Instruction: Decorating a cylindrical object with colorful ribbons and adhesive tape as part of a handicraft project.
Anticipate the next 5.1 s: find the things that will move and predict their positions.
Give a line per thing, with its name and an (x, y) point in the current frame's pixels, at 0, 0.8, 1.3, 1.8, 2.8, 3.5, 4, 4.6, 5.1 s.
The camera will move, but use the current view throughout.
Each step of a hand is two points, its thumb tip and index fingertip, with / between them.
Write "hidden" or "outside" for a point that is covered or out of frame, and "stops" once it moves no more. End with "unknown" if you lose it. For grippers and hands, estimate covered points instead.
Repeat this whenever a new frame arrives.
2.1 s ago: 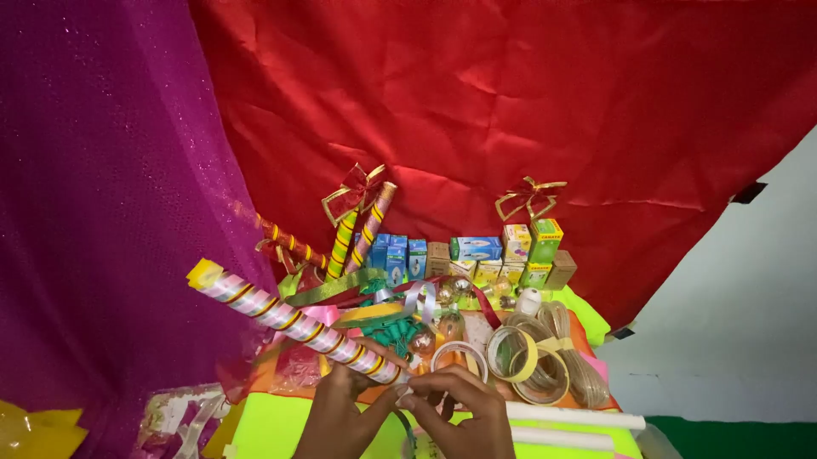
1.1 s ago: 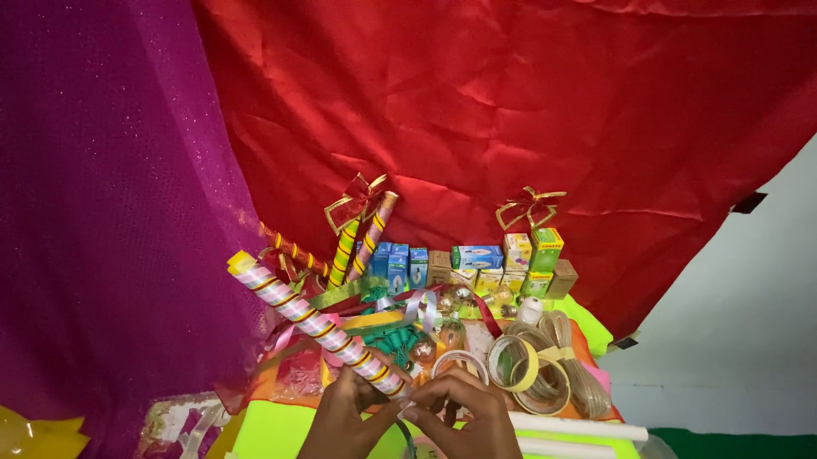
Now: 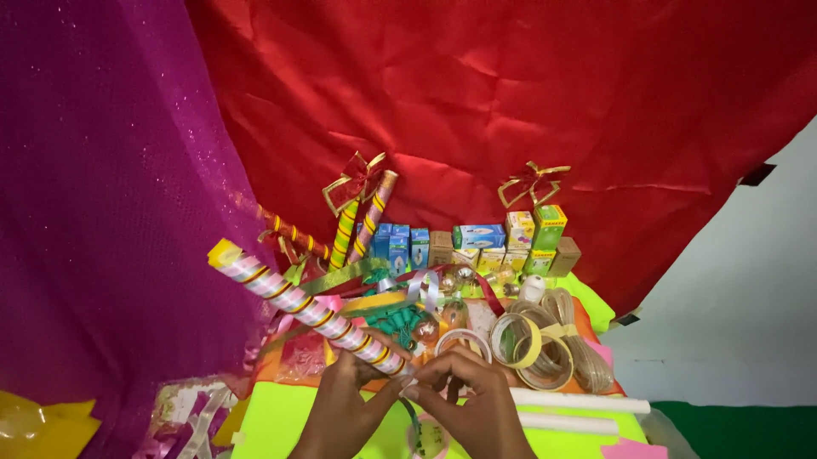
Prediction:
pink ribbon-wrapped tube with gold stripes: (313, 314) (314, 316) (310, 310) (287, 305) (295, 330) (292, 332) (295, 335) (311, 332) (317, 329)
left hand: (413, 375)/(402, 357) (413, 375)/(400, 353) (407, 379)/(393, 354) (378, 369)/(359, 331) (414, 381)/(398, 364) (406, 378)/(395, 358) (395, 368)/(386, 354) (407, 364)/(392, 346) (415, 373)/(391, 347)
right hand: (407, 383)/(414, 384) (410, 384)/(419, 384) (430, 379)/(445, 385) unknown

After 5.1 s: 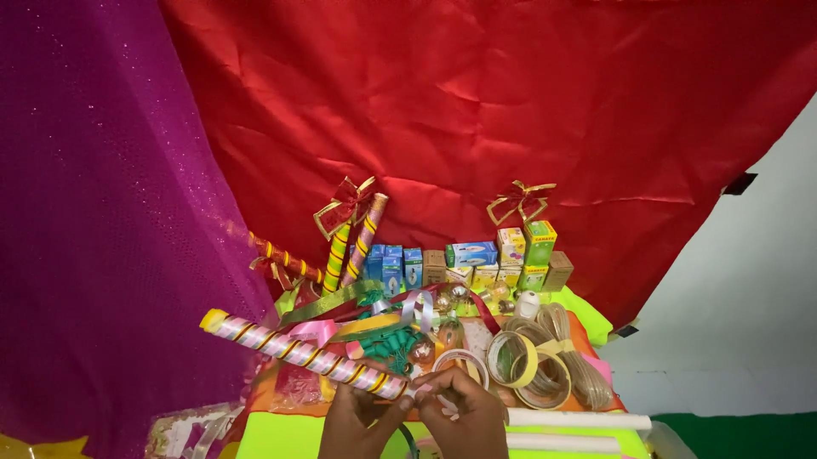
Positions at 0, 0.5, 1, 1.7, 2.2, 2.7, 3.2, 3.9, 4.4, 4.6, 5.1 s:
pink ribbon-wrapped tube with gold stripes: (310, 357) (296, 374) (287, 382) (275, 392) (277, 392) (288, 385) (288, 374) (296, 367) (398, 354) (411, 355) (413, 353)
left hand: (411, 398)/(386, 371) (415, 403)/(383, 379) (415, 402)/(383, 382) (412, 409)/(374, 386) (409, 415)/(370, 389) (409, 422)/(373, 387) (409, 429)/(370, 382) (409, 420)/(370, 371) (310, 352)/(316, 321) (322, 355)/(332, 334) (325, 357)/(331, 342)
right hand: (421, 392)/(427, 398) (421, 398)/(422, 397) (419, 401)/(426, 398) (415, 405)/(427, 403) (411, 411)/(422, 397) (418, 416)/(426, 400) (410, 422)/(418, 409) (410, 408)/(405, 394) (491, 370)/(485, 351) (502, 361)/(499, 347) (509, 354)/(501, 343)

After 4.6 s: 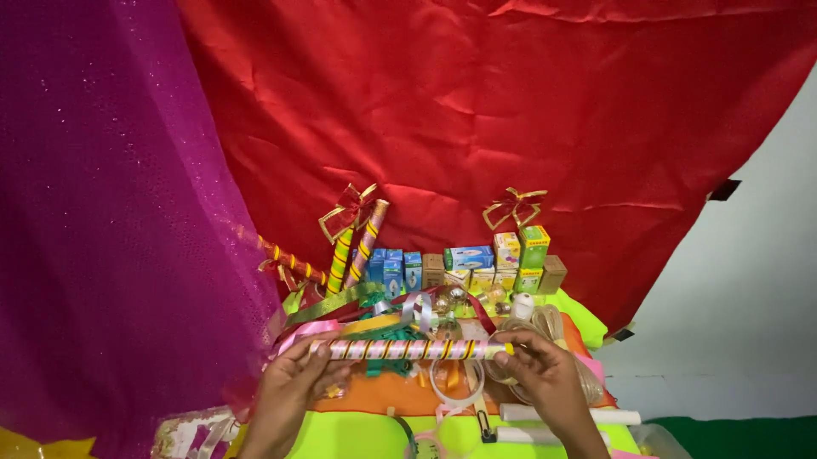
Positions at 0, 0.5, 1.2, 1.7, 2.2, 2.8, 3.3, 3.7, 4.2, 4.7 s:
pink ribbon-wrapped tube with gold stripes: (411, 349) (414, 347) (414, 345) (389, 358) (328, 382) (413, 433) (394, 438) (396, 440) (405, 441) (407, 441)
left hand: (328, 348)/(338, 330) (330, 351)/(336, 338) (336, 360)/(337, 338) (388, 382)/(383, 345) (403, 382)/(399, 369) (431, 410)/(432, 382) (418, 381)/(418, 354) (422, 380)/(421, 354) (431, 378)/(431, 352) (433, 379)/(432, 355)
right hand: (497, 355)/(494, 341) (503, 348)/(497, 337) (509, 341)/(502, 328) (486, 351)/(481, 339) (429, 380)/(426, 364) (435, 385)/(432, 376) (534, 378)/(530, 379) outside (643, 454)/(634, 454) outside/(598, 457)

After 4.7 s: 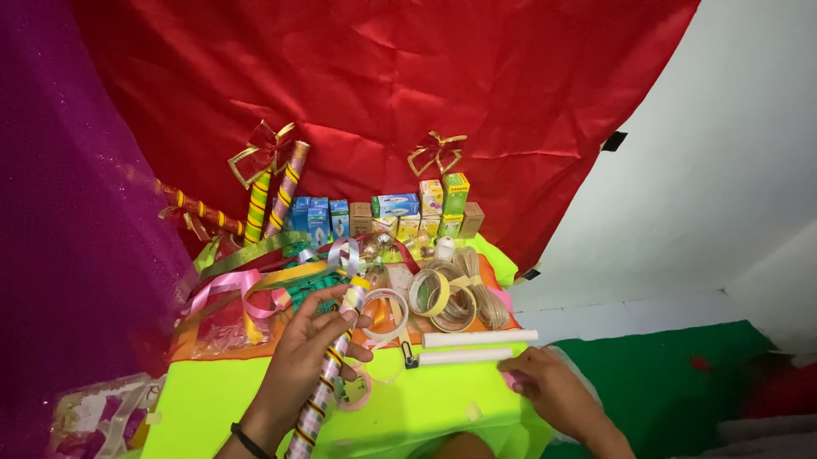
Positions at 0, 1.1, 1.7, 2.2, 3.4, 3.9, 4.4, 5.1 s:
pink ribbon-wrapped tube with gold stripes: (328, 370) (334, 367) (306, 349) (288, 338) (284, 336) (288, 332) (286, 341) (278, 352)
pink rectangular strip: (513, 379) (516, 370) (355, 314) (327, 313) (324, 321) (332, 314) (326, 318) (318, 324)
left hand: (352, 311)/(352, 291) (355, 317)/(357, 292) (319, 312)/(321, 294) (326, 319)/(323, 319) (326, 322)/(320, 318) (330, 318)/(325, 319) (322, 322)/(319, 324) (307, 313)/(306, 311)
right hand: (515, 389)/(501, 371) (514, 332)/(508, 283) (352, 304)/(357, 276) (331, 323)/(342, 295) (329, 328)/(339, 303) (351, 310)/(356, 299) (338, 317)/(345, 299) (320, 318)/(318, 326)

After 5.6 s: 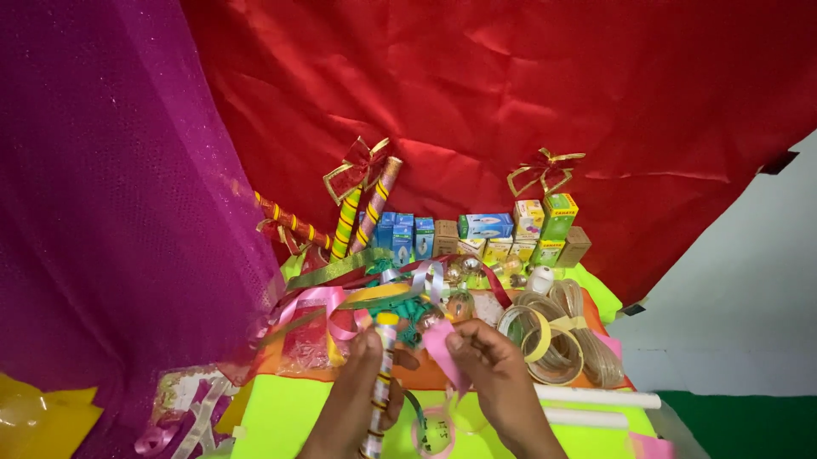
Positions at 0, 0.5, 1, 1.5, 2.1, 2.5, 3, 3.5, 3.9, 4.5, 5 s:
pink ribbon-wrapped tube with gold stripes: (380, 388) (406, 403) (413, 390) (404, 395) (405, 397) (406, 395) (417, 402) (428, 407) (429, 408) (429, 410) (422, 390)
pink rectangular strip: (444, 353) (437, 363) (432, 364) (429, 366) (431, 363) (432, 361) (439, 372) (443, 377) (445, 390) (447, 387) (443, 356)
left hand: (373, 333)/(407, 358) (414, 361)/(422, 349) (418, 366)/(418, 346) (404, 352)/(414, 338) (405, 343)/(420, 364) (400, 348)/(415, 349) (412, 363)/(429, 367) (423, 370)/(432, 399) (431, 377)/(439, 403) (430, 370)/(443, 399) (449, 399)/(430, 356)
right hand: (449, 340)/(441, 353) (433, 351)/(437, 354) (427, 355)/(436, 360) (417, 349)/(425, 355) (422, 347)/(428, 350) (421, 354)/(422, 335) (428, 371)/(434, 363) (426, 370)/(437, 375) (434, 362)/(442, 385) (430, 373)/(451, 380) (433, 347)/(451, 366)

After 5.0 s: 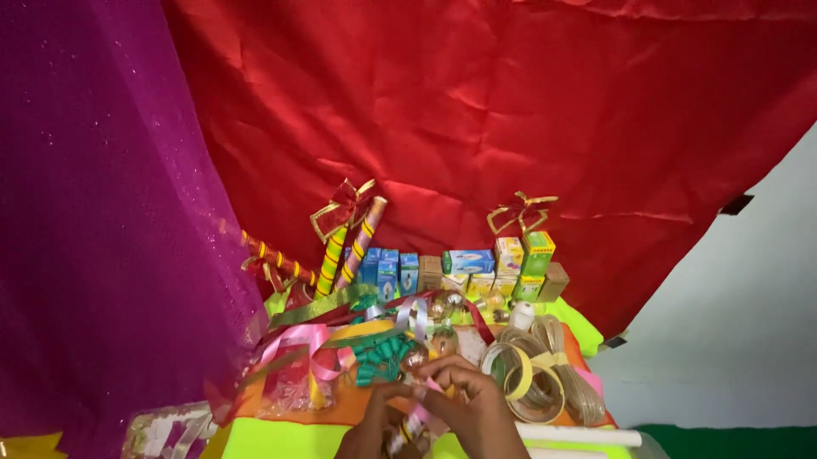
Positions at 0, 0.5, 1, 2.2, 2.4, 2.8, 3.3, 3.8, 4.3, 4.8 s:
pink ribbon-wrapped tube with gold stripes: (405, 433) (383, 435) (373, 434) (379, 425) (375, 428) (370, 421) (371, 416) (373, 424) (380, 423) (379, 421)
pink rectangular strip: (426, 398) (422, 394) (418, 382) (420, 382) (413, 381) (406, 385) (400, 380) (406, 383) (408, 381) (406, 376)
left hand: (432, 443)/(414, 396) (400, 406)/(396, 375) (382, 397)/(387, 374) (375, 380)/(398, 382) (378, 383)/(390, 383) (360, 378)/(395, 387) (361, 370)/(375, 376) (366, 372)/(390, 391) (381, 384)/(385, 397) (375, 380)/(389, 391)
right hand: (416, 388)/(434, 409) (428, 400)/(432, 372) (439, 382)/(442, 368) (442, 377)/(448, 372) (441, 379)/(447, 367) (431, 396)/(440, 371) (426, 385)/(437, 364) (435, 381)/(446, 367) (434, 378)/(446, 367) (429, 376)/(442, 365)

